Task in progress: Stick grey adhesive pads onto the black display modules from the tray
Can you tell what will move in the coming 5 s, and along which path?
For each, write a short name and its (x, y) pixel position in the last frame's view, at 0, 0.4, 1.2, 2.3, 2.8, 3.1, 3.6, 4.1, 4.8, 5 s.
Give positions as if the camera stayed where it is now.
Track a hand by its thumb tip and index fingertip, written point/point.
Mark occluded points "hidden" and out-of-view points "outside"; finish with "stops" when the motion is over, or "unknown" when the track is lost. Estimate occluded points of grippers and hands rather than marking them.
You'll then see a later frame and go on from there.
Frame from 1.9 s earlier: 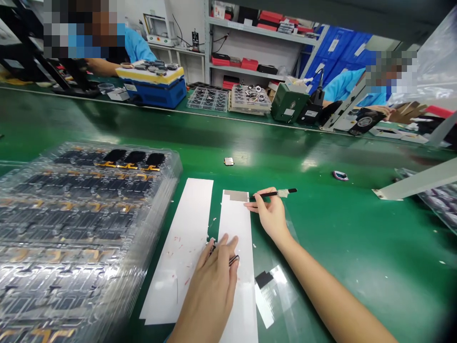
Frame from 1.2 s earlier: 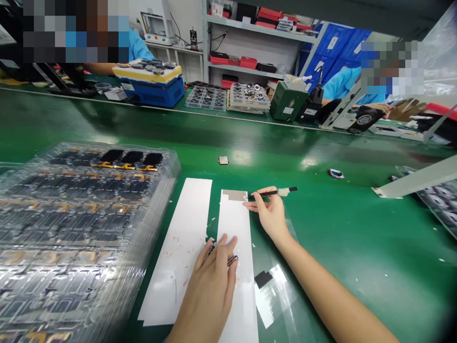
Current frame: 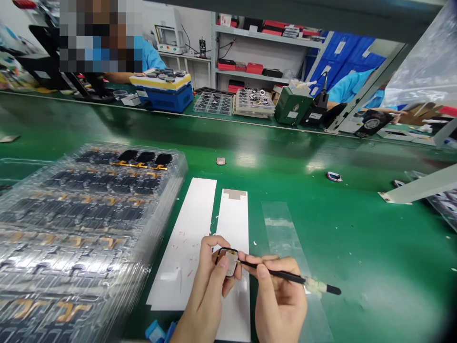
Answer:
black tweezers with tape wrap: (289, 276) (286, 278) (287, 286) (314, 269) (337, 272) (341, 312) (328, 303) (314, 313) (311, 310) (313, 308)
black display module: (228, 262) (227, 261) (225, 262) (269, 295) (261, 289) (251, 283) (244, 278) (243, 270) (243, 267) (243, 266)
small black adhesive strip: hidden hidden hidden (274, 272) (284, 269) (266, 284) (255, 275) (247, 269) hidden hidden
left hand: (224, 248)/(226, 251) (223, 249)/(226, 253) (229, 249)/(225, 254) (264, 292)/(270, 300) (262, 290)/(271, 289) (259, 280)/(273, 273) (250, 274)/(264, 259) (245, 271)/(254, 240) (242, 272)/(250, 239) (243, 272)/(250, 237)
right hand: (260, 266)/(264, 267) (258, 266)/(263, 270) (255, 269)/(259, 274) (290, 268)/(288, 270) (311, 267)/(315, 269) (300, 293)/(309, 298) (291, 285)/(294, 290) (277, 286)/(280, 293) (276, 282)/(279, 289) (277, 281)/(278, 286)

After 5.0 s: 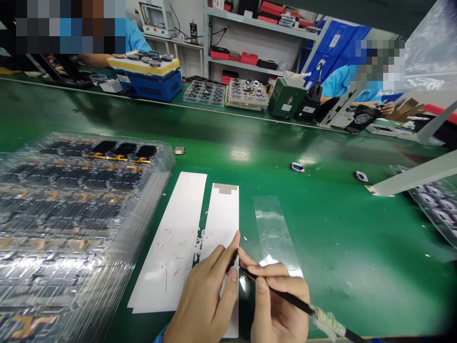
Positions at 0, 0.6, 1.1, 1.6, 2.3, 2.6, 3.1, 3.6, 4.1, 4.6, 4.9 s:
black tweezers with tape wrap: (301, 305) (300, 304) (302, 305) (302, 305) (297, 307) (302, 305) (296, 307) (321, 289) (248, 192) (255, 160) (258, 228)
black display module: (232, 263) (234, 261) (237, 260) (237, 260) (235, 262) (235, 264) (235, 263) (216, 269) (217, 192) (247, 157) (247, 155)
left hand: (232, 269)/(240, 233) (232, 268)/(239, 234) (233, 268)/(240, 234) (234, 266)/(240, 233) (230, 268)/(238, 234) (234, 266)/(243, 234) (231, 266)/(241, 230) (221, 257)/(225, 257) (211, 265)/(211, 229) (82, 196)/(112, 178) (113, 146)/(107, 143)
right hand: (266, 278)/(267, 284) (266, 278)/(266, 284) (264, 276)/(265, 283) (264, 276)/(265, 283) (259, 277)/(261, 288) (267, 282)/(272, 287) (262, 283)/(266, 292) (283, 267)/(265, 265) (233, 189)/(232, 199) (251, 165)/(255, 162) (248, 216)/(250, 212)

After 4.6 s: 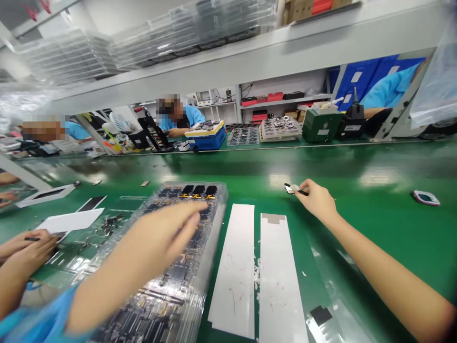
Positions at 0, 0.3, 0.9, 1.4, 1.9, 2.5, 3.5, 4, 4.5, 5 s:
black tweezers with tape wrap: (298, 191) (316, 263) (330, 282) (336, 321) (311, 327) (307, 307) (313, 280) (312, 300) (313, 297) (311, 294)
black display module: (188, 190) (187, 189) (199, 202) (270, 287) (270, 290) (270, 290) (278, 294) stops
left hand: (197, 223)/(204, 212) (191, 189)/(188, 187) (195, 205)/(204, 198) (277, 281)/(281, 291) (282, 286)/(285, 291) (280, 285)/(282, 290) (282, 284)/(277, 293) (278, 280)/(275, 291) (280, 283)/(276, 292) (285, 287)/(277, 292)
right hand: (295, 195)/(299, 192) (302, 248)/(304, 245) (312, 257)/(310, 256) (307, 281)/(303, 277) (293, 283)/(281, 280) (295, 277)/(290, 284) (282, 284)/(289, 301) (282, 288)/(286, 299) (283, 286)/(287, 297) (284, 284)/(287, 297)

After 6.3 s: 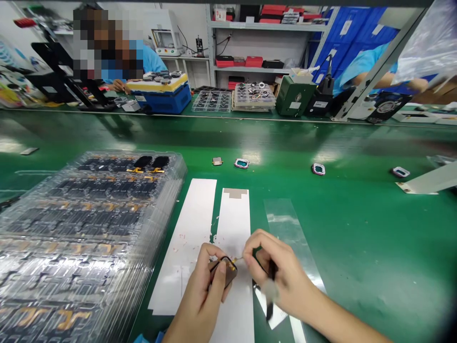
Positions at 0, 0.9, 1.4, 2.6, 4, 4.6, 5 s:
black tweezers with tape wrap: (271, 288) (266, 252) (265, 247) (262, 248) (255, 184) (276, 199) (294, 258)
black display module: (225, 271) (227, 267) (224, 267) (225, 266) (237, 266) (233, 261) (227, 270)
grey adhesive pad: hidden hidden hidden (239, 196) (230, 196) (235, 218) (234, 267)
left hand: (224, 258)/(224, 268) (229, 260)/(228, 259) (232, 260)/(226, 270) (235, 262)/(230, 263) (235, 268)/(246, 268) (232, 264)/(239, 261) (226, 252)/(230, 258)
right hand: (247, 256)/(248, 265) (235, 262)/(240, 274) (231, 263)/(236, 273) (229, 265)/(240, 271) (239, 184)/(248, 188) (253, 205)/(260, 203) (265, 254)/(274, 257)

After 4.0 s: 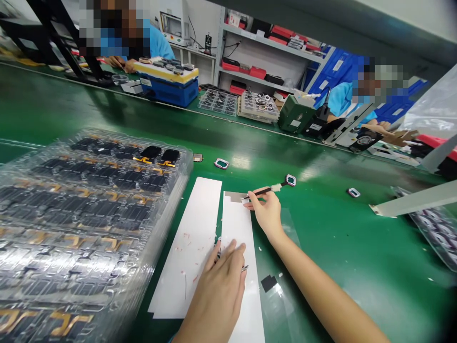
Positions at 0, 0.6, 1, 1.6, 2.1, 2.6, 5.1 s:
black tweezers with tape wrap: (263, 191) (289, 209) (305, 264) (302, 272) (302, 272) (298, 270) hidden
grey adhesive pad: (239, 200) (252, 222) (252, 270) (250, 268) (251, 269) (251, 268) hidden
left hand: (242, 271)/(251, 272) (241, 267)/(247, 264) (244, 255)/(242, 261) stops
right hand: (248, 189)/(254, 194) (268, 212)/(271, 210) (279, 259)/(285, 262) (274, 261)/(280, 266) stops

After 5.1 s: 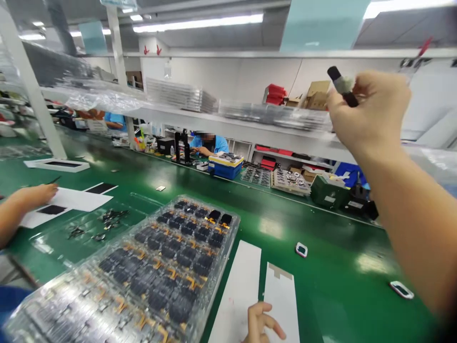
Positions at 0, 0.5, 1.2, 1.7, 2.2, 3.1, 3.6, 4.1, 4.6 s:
black tweezers with tape wrap: (344, 89) (223, 217) (210, 218) (260, 237) outside outside outside outside outside
black display module: (214, 215) (214, 215) (215, 216) (241, 246) outside outside outside outside outside
right hand: (326, 100)/(322, 104) (224, 217)/(224, 213) (212, 222)/(212, 216) (245, 236)/(246, 247) outside outside outside outside outside

